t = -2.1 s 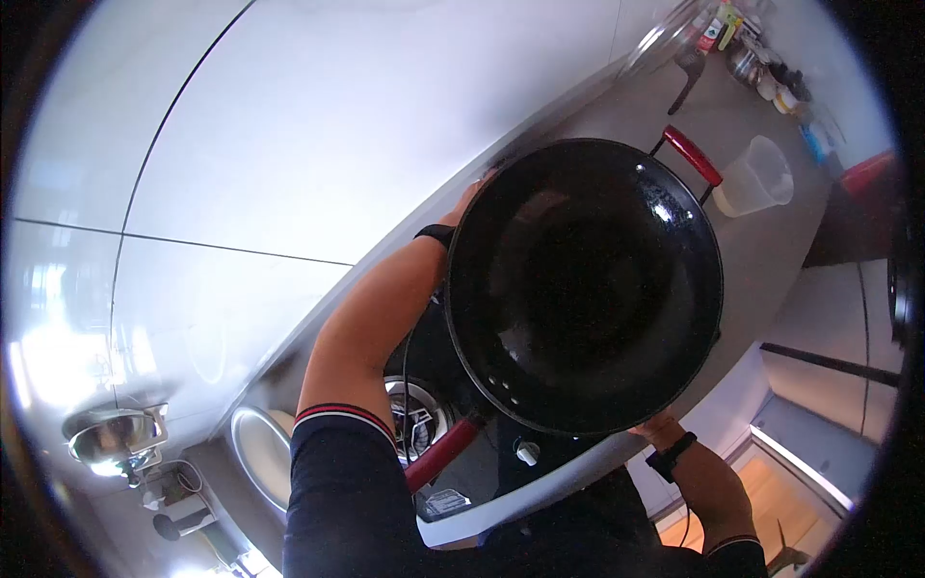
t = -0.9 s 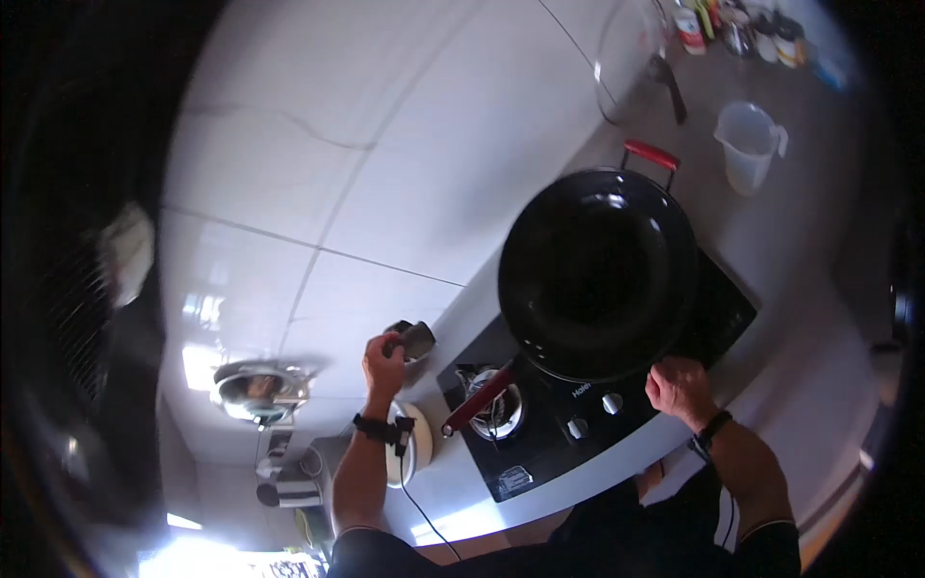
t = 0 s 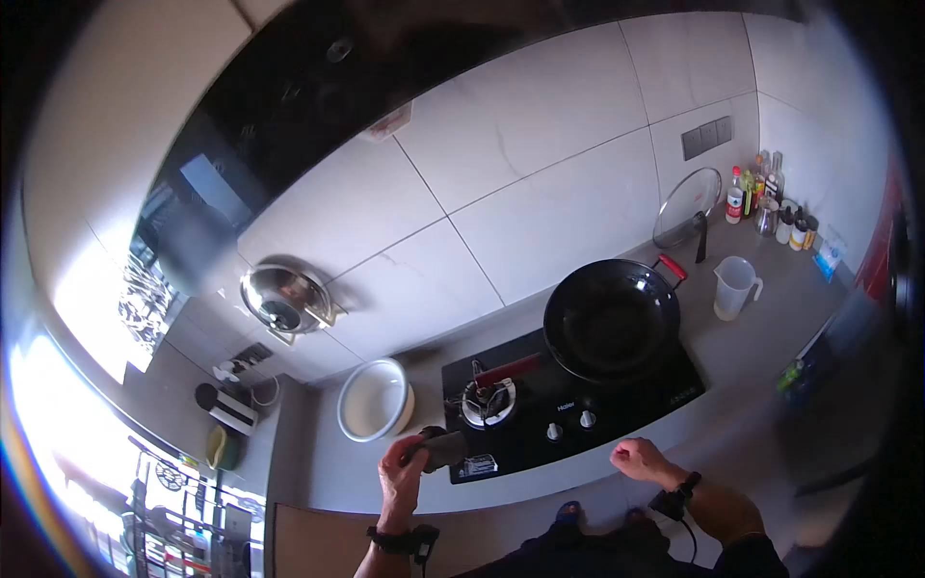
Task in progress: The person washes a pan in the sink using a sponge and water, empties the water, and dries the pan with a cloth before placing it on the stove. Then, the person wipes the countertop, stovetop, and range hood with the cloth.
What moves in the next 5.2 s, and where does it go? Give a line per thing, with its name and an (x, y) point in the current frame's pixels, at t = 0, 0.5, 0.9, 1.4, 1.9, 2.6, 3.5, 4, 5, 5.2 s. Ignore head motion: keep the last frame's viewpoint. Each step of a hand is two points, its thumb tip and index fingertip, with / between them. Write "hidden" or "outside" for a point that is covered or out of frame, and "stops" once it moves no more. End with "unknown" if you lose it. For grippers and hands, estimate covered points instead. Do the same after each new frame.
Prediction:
dark gray cloth: (439, 448) (452, 486) (425, 494) (400, 489) (413, 491) (413, 488) (407, 499) (408, 499) (407, 475) (394, 449)
left hand: (424, 453)/(421, 439) (435, 488)/(437, 480) (411, 494)/(419, 488) (387, 491)/(394, 484) (398, 496)/(404, 490) (397, 492)/(402, 485) (394, 503)/(398, 499) (395, 503)/(395, 499) (393, 479)/(395, 474) (380, 456)/(381, 447)
right hand: (612, 457)/(618, 455) (563, 385)/(567, 390) (469, 182)/(480, 182) (387, 82)/(415, 64) (409, 58)/(421, 45) (414, 90)/(428, 82) (354, 166)/(359, 166) (281, 186)/(284, 163) (349, 113)/(355, 113) (365, 283)/(361, 272)

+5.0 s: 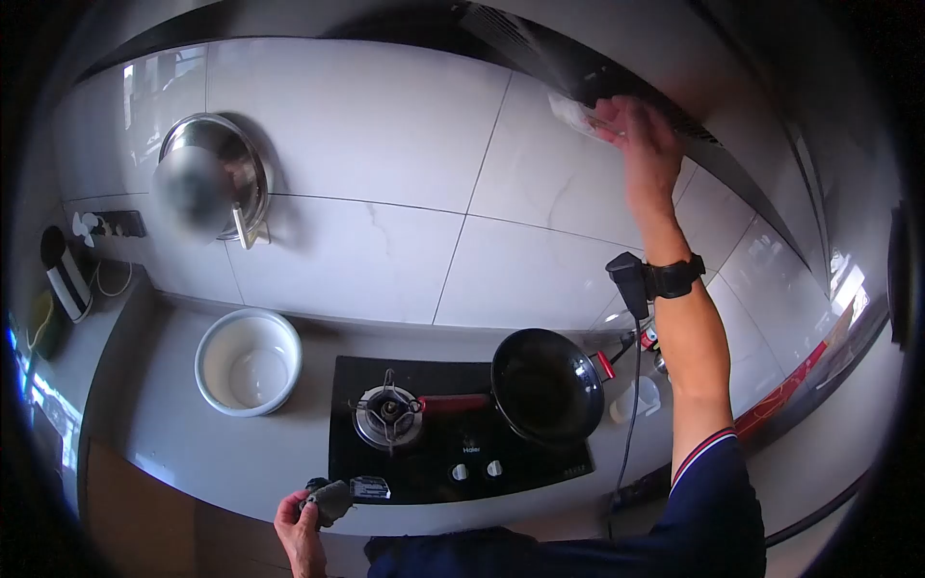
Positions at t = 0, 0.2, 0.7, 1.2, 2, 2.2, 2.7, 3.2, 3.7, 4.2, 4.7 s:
dark gray cloth: (328, 500) (349, 478) (520, 388) (656, 134) (551, 112) (534, 71) (534, 100) (589, 133) (619, 139) (665, 146) hidden
left hand: (311, 504)/(307, 494) (328, 484)/(326, 470) (517, 409)/(522, 360) (371, 472)/(378, 451) (296, 517)/(301, 505) (295, 522)/(303, 510) (297, 525)/(302, 514) (292, 529)/(297, 519) (316, 526)/(323, 516) (322, 514)/(329, 505) (307, 510)/(315, 501)
right hand: (631, 101)/(613, 97) (528, 279)/(510, 256) (535, 394)/(542, 383) (679, 131)/(676, 115) (562, 105)/(562, 124) (565, 68)/(551, 67) (550, 70)/(539, 85) (618, 111)/(611, 109) (640, 124)/(641, 121) (689, 138)/(705, 119) (618, 133)/(638, 111)

